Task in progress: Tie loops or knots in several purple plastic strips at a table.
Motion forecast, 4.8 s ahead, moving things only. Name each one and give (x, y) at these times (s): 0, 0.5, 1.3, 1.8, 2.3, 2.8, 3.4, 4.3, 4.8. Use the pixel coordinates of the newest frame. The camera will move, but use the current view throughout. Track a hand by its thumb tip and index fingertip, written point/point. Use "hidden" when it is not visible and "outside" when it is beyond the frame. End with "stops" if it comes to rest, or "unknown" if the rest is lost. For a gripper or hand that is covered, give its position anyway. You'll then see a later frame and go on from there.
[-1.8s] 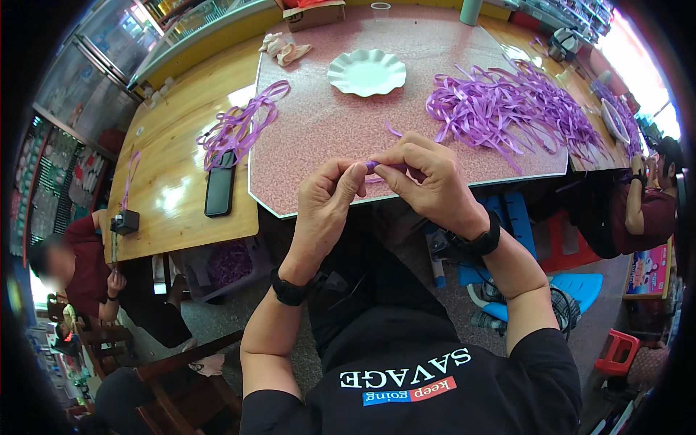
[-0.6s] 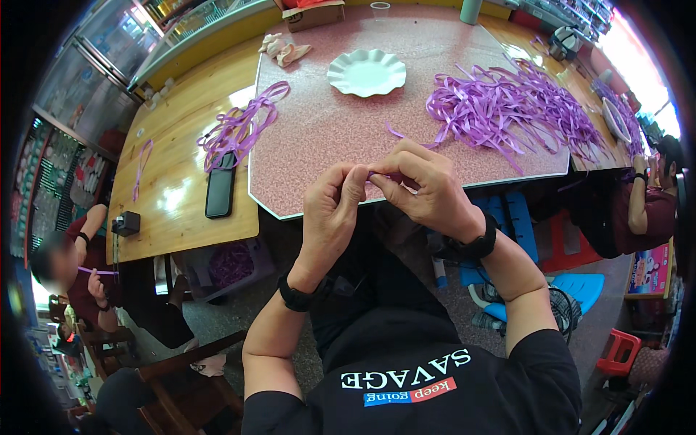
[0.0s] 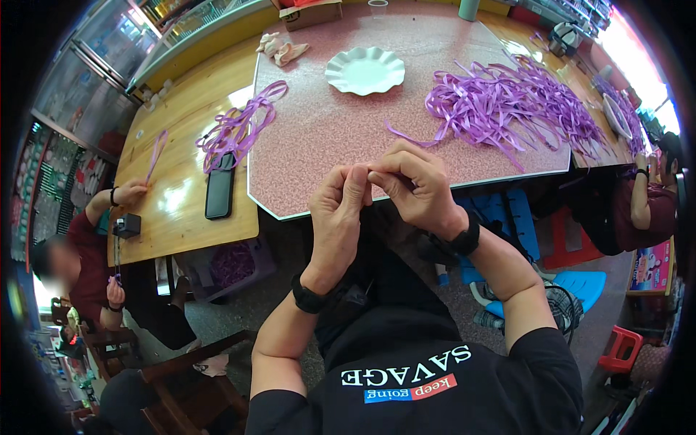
purple plastic strip: (369, 170) (366, 169) (377, 169) (375, 161) (380, 170) (385, 171) (394, 175) (380, 164) (382, 159)
left hand: (360, 170)/(373, 177) (349, 165)/(366, 178) (362, 162)/(380, 166) (355, 158)/(376, 171) (374, 178)/(373, 173) (378, 174)/(378, 171) (384, 176)/(387, 180) (370, 161)/(374, 169) (366, 156)/(380, 167)
right hand: (373, 176)/(373, 169) (374, 173)/(371, 164) (380, 173)/(378, 163) (385, 164)/(374, 155) (389, 175)/(382, 164) (392, 178)/(386, 162) (400, 179)/(398, 172) (383, 173)/(387, 158) (387, 170)/(388, 156)

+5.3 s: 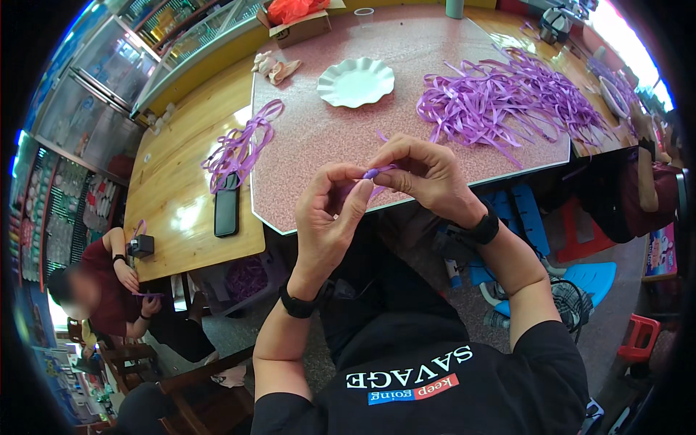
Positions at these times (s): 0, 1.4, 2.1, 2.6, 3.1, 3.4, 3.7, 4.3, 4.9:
purple plastic strip: (372, 174) (370, 198) (375, 196) (376, 193) (308, 110) (211, 64) hidden hidden hidden
purple plastic strip: (383, 138) (383, 138) (383, 138) (383, 138) (383, 138) (383, 138) (400, 144) (388, 149) (385, 146)
left hand: (365, 185)/(361, 171) (374, 209)/(365, 201) (365, 211)/(378, 214) (363, 200)/(372, 194) (272, 117)/(277, 117) (195, 67)/(184, 62) (287, 117)/(279, 104) (380, 159)/(385, 163) (378, 149)/(385, 152)
right hand: (381, 181)/(374, 165) (382, 210)/(375, 198) (382, 223)/(382, 207) (386, 195)/(378, 184) (402, 152)/(393, 144) (425, 121)/(419, 117) (412, 144)/(415, 138) (405, 147)/(404, 146) (389, 144)/(385, 138)

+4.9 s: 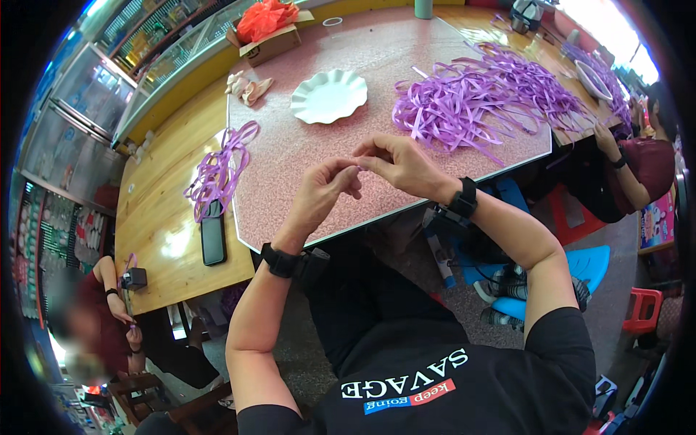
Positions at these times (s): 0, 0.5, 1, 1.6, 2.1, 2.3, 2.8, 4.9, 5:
purple plastic strip: (360, 166) (369, 106) (381, 163) (413, 158) (445, 141) (450, 129) (452, 74) (341, 107) (341, 107)
left hand: (355, 166)/(363, 167) (333, 92)/(347, 106) (344, 127)/(351, 147) (380, 110)/(375, 127) (409, 91)/(400, 111) (410, 85)/(401, 109) (418, 57)/(404, 78) (344, 109)/(353, 124) (345, 110)/(353, 124)
right hand: (365, 159)/(361, 153) (363, 96)/(367, 89) (369, 142)/(371, 141) (397, 124)/(389, 126) (417, 103)/(411, 107) (417, 92)/(409, 96) (418, 66)/(411, 61) (357, 113)/(357, 109) (358, 114)/(358, 110)

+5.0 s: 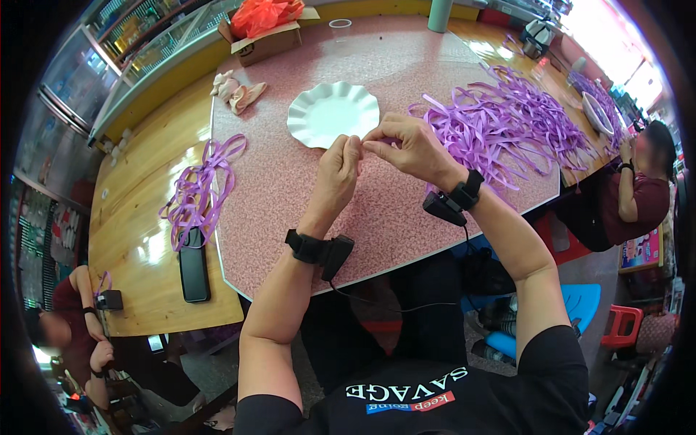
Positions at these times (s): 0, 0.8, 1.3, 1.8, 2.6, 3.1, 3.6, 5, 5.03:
purple plastic strip: (362, 142) (377, 149) (368, 134) (376, 148) (372, 152) (377, 148) stops
left hand: (356, 137)/(363, 154) (371, 148)/(375, 154) (356, 142)/(361, 141) (379, 159)/(373, 154) (367, 147)/(372, 150) (370, 149)/(372, 149) (370, 149)/(368, 141) (375, 154)/(373, 152) (375, 154)/(373, 152)
right hand: (372, 145)/(372, 139) (384, 146)/(385, 146) (379, 135)/(379, 137) (376, 142)/(378, 154) (379, 157)/(386, 149) (380, 149)/(382, 144) (379, 137)/(380, 149) (382, 153)/(383, 152) (382, 152)/(382, 152)

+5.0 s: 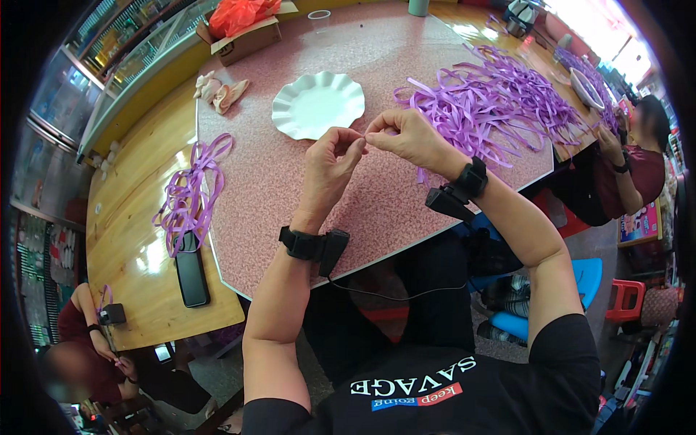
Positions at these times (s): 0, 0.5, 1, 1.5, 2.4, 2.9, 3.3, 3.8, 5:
purple plastic strip: (365, 137) (364, 138) (366, 140) (370, 143) (468, 118) (457, 119) (390, 141) (392, 158) (398, 171)
left hand: (363, 141)/(360, 139) (362, 140)/(359, 139) (361, 140)/(360, 140) (372, 151)/(368, 140) (406, 148)/(411, 145) (444, 156)/(447, 146) (330, 154)/(334, 157) (345, 188)/(341, 179) (149, 188)/(151, 192)
right hand: (369, 138)/(370, 138) (368, 139)/(369, 137) (368, 138)/(366, 141) (376, 146)/(378, 145) (510, 48)/(491, 45) (507, 68)/(489, 64) (527, 79)/(521, 81) (481, 108)/(485, 91) (480, 107)/(475, 95)

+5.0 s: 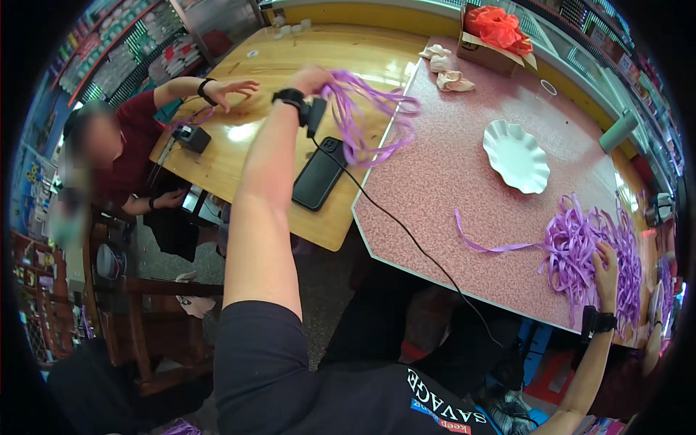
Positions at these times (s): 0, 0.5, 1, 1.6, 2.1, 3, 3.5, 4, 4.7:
purple plastic strip: (511, 248) (510, 248) (509, 244) (502, 215) (524, 216) (542, 227) (535, 245) (539, 259) (541, 256)
bunch of purple strip loops: (368, 113) (283, 78) (205, 110) stops
left hand: (332, 80)/(329, 84) (256, 96)/(254, 78) (448, 186)/(457, 179) (497, 216)/(495, 209) (506, 169)/(504, 161) (549, 220)/(526, 224) (532, 239)/(519, 255) (527, 265)/(526, 264) (525, 255)/(525, 252)
right hand: (595, 255)/(598, 243) (591, 261)/(594, 254) (574, 248)/(574, 240) (506, 228)/(507, 214) (524, 226)/(525, 221) (545, 236)/(548, 228) (536, 255)/(539, 247) (552, 259)/(548, 248) (560, 254)/(553, 248)

